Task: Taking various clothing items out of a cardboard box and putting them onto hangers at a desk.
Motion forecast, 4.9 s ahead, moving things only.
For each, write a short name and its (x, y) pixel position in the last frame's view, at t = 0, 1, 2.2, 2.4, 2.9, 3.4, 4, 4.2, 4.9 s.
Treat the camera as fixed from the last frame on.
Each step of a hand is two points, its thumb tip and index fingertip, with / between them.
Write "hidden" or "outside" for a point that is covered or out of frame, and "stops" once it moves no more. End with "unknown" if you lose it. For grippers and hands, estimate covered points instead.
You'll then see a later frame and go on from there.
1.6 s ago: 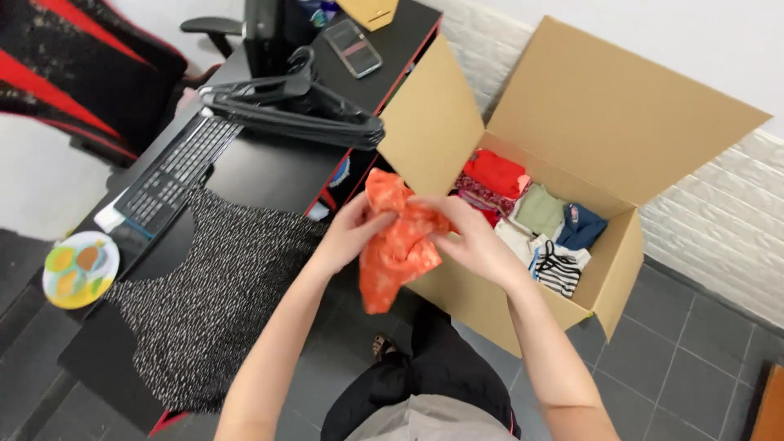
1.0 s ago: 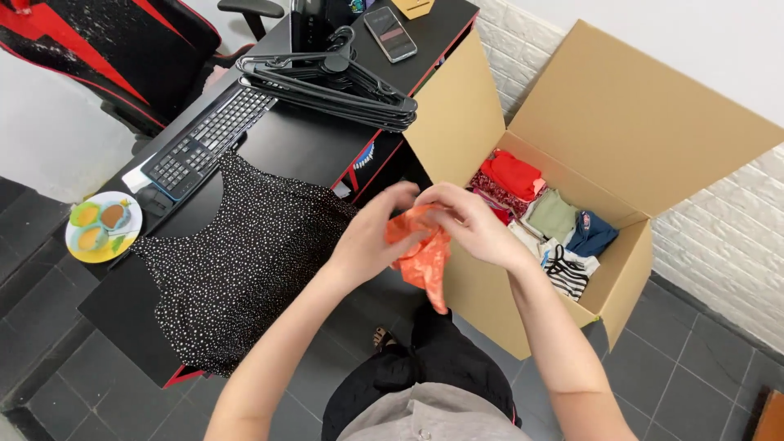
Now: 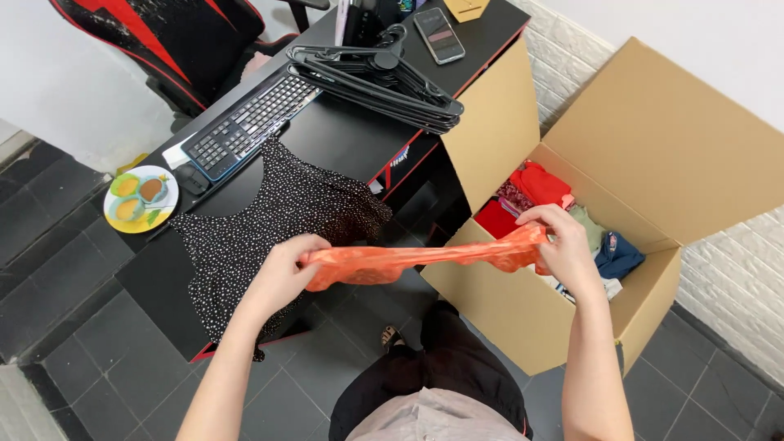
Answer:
orange patterned sleeveless top: (423, 257) (353, 231) (333, 212) (317, 229) (304, 285) (308, 332) (308, 349) (304, 344) (318, 315)
black plastic hanger: hidden (374, 66) (397, 76) (409, 110) (356, 218) (330, 243) (347, 289) (298, 321) (288, 308)
left hand: (317, 265)/(332, 252) (351, 219)/(360, 214) (308, 207)/(319, 209) (287, 241)/(291, 229) (282, 300)/(292, 274) (279, 307)/(274, 298) (271, 361)/(274, 359) (236, 404)/(225, 392) (254, 374)/(247, 364)
right hand: (534, 235)/(518, 222) (421, 84)/(422, 76) (444, 59)/(432, 53) (465, 81)/(457, 74) (413, 176)/(402, 172) (388, 205)/(391, 200) (326, 304)/(316, 297) (350, 240)/(340, 241) (345, 317)/(325, 301)

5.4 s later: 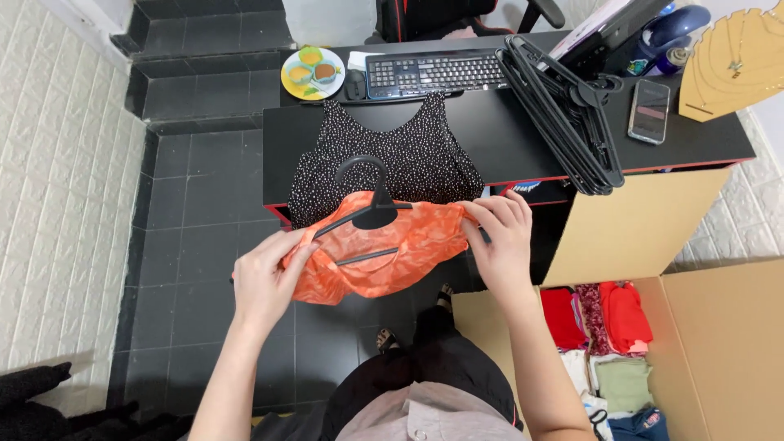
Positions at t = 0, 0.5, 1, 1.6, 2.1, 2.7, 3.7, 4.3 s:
orange patterned sleeveless top: (386, 249) (405, 245) (415, 240) (397, 252) (383, 254) (429, 248) (390, 151) (389, 169)
black plastic hanger: (374, 225) (431, 211) (419, 218) (402, 231) (385, 223) (445, 221) (389, 57) (381, 101)
left hand: (313, 248)/(313, 238) (281, 239)/(283, 220) (324, 246)/(319, 217) (328, 253)/(316, 250) (315, 251)/(300, 258) (333, 279)/(330, 247) (320, 206)/(322, 214) (326, 203)/(314, 207)
right hand: (460, 218)/(461, 207) (515, 216)/(511, 210) (505, 216)/(502, 212) (493, 220)/(491, 212) (483, 216)/(482, 194) (510, 223)/(510, 212) (440, 47)/(437, 48) (423, 85)/(419, 89)

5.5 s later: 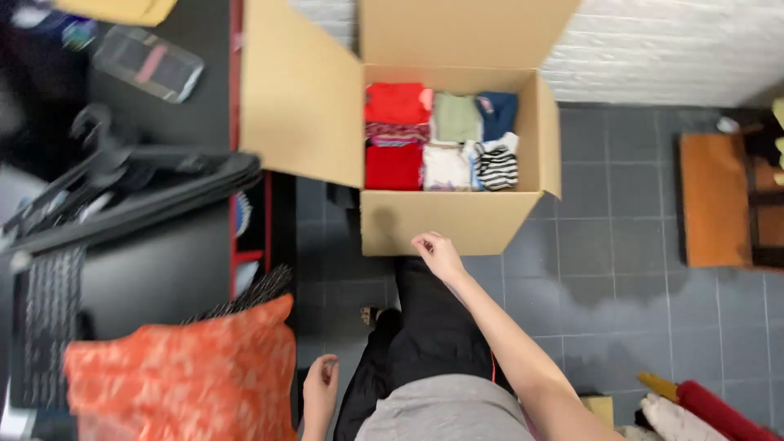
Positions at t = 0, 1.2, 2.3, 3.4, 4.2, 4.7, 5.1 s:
sage green tank top: (456, 119) (457, 105) (456, 55) (401, 257) (338, 416) outside (191, 416)
left hand: (337, 364)/(340, 359) (390, 220)/(384, 201) (447, 98)/(431, 94) (289, 231)/(286, 218) (247, 440)/(245, 408) outside/(223, 428) (225, 421)/(209, 411)
right hand: (414, 242)/(411, 244) (436, 147)/(442, 133) (481, 112)/(478, 104) (496, 149)/(493, 140) (416, 218)/(403, 218) (287, 254)/(296, 254) (185, 171)/(190, 174)

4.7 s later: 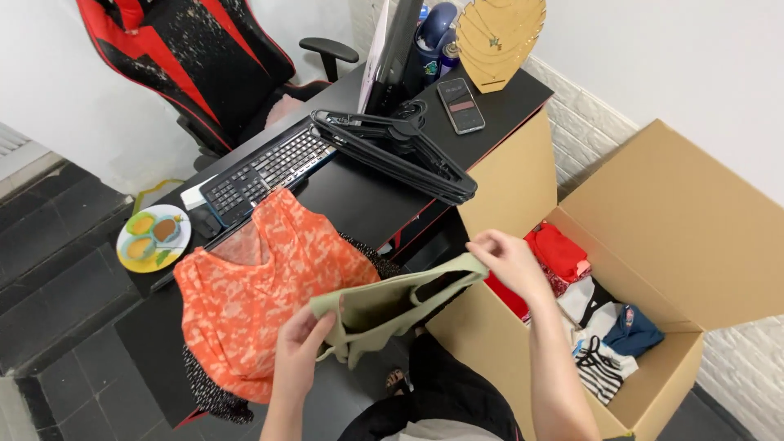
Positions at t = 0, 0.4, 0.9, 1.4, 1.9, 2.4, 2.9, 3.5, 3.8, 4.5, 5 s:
sage green tank top: (386, 309) (351, 287) (349, 272) (349, 269) (324, 301) (308, 348) (326, 374) (375, 284) (394, 244) (389, 219) (388, 221)
black plastic hanger: hidden (396, 134) (399, 145) (408, 140) (398, 190) (351, 263) (375, 198) (360, 208) (373, 184) (380, 156) (377, 155)
black plastic hanger: hidden hidden hidden hidden hidden hidden hidden hidden hidden (397, 144) (440, 119)
left hand: (333, 316)/(342, 297) (328, 300)/(325, 286) (315, 286)/(314, 275) (312, 278)/(315, 269) (279, 312)/(272, 295) (258, 345)/(256, 327) (293, 373)/(301, 354) (360, 265)/(362, 267) (384, 232)/(379, 223) (374, 187)/(376, 186) (370, 183)/(373, 184)
right hand: (470, 247)/(470, 253) (445, 161)/(444, 165) (433, 156)/(437, 150) (444, 144)/(445, 149) (447, 174)/(435, 180) (420, 239)/(408, 250) (428, 232)/(415, 229) (416, 205)/(407, 218) (428, 190)/(414, 197) (427, 148)/(432, 138) (468, 120)/(466, 114)

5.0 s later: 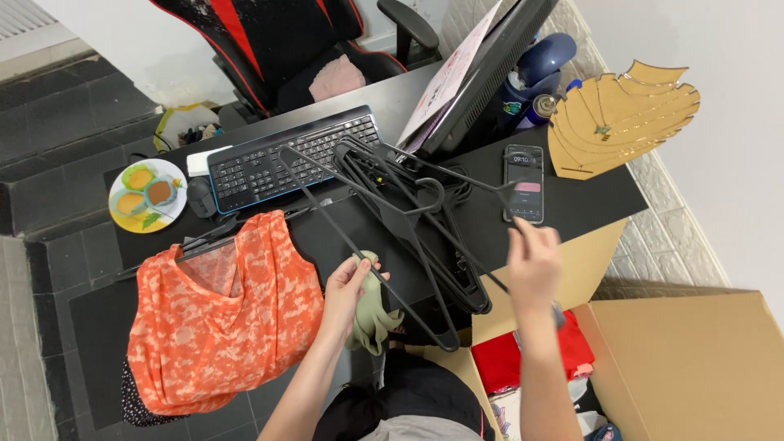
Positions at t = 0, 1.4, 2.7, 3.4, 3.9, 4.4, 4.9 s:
sage green tank top: (371, 312) (381, 301) outside outside outside outside outside
black plastic hanger: (386, 235) (417, 220) hidden hidden hidden hidden hidden
black plastic hanger: (480, 214) (536, 267) outside outside outside outside outside
left hand: (367, 260)/(373, 256) (374, 254)/(380, 270) outside outside outside outside outside
right hand: (514, 232)/(515, 223) (587, 298)/(591, 287) outside (342, 413)/(340, 419) (350, 414)/(351, 407) outside outside

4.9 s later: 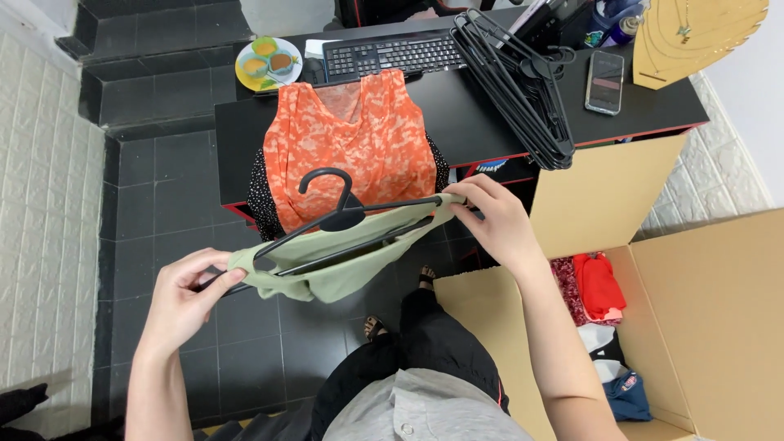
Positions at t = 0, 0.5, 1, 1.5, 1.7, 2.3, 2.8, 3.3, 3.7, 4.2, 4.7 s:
sage green tank top: (343, 257) (369, 260) (355, 259) (354, 274) (358, 277) (334, 257) (372, 244) (375, 149) (348, 117) (344, 144) (343, 143)
black plastic hanger: (344, 227) (360, 228) (380, 234) (375, 238) (377, 237) (337, 234) (361, 208) (390, 39) (345, 4) (336, 75) (347, 60)
left hand: (241, 272)/(246, 266) (264, 266)/(266, 255) (265, 260)/(271, 252) (270, 268)/(257, 260) (282, 264)/(261, 253) (272, 273)/(227, 254) (317, 271)/(265, 231) (325, 231)/(322, 220) (287, 195)/(291, 196) (286, 199)/(275, 187) (337, 205)/(341, 198)
right hand: (452, 202)/(446, 191) (449, 219)/(441, 197) (420, 219)/(421, 229) (408, 208)/(428, 234) (407, 209)/(428, 235) (402, 230)/(395, 207) (457, 201)/(458, 196) (488, 64)/(489, 65) (407, 19)/(413, 24) (383, 70)/(384, 77) (458, 126)/(449, 127)

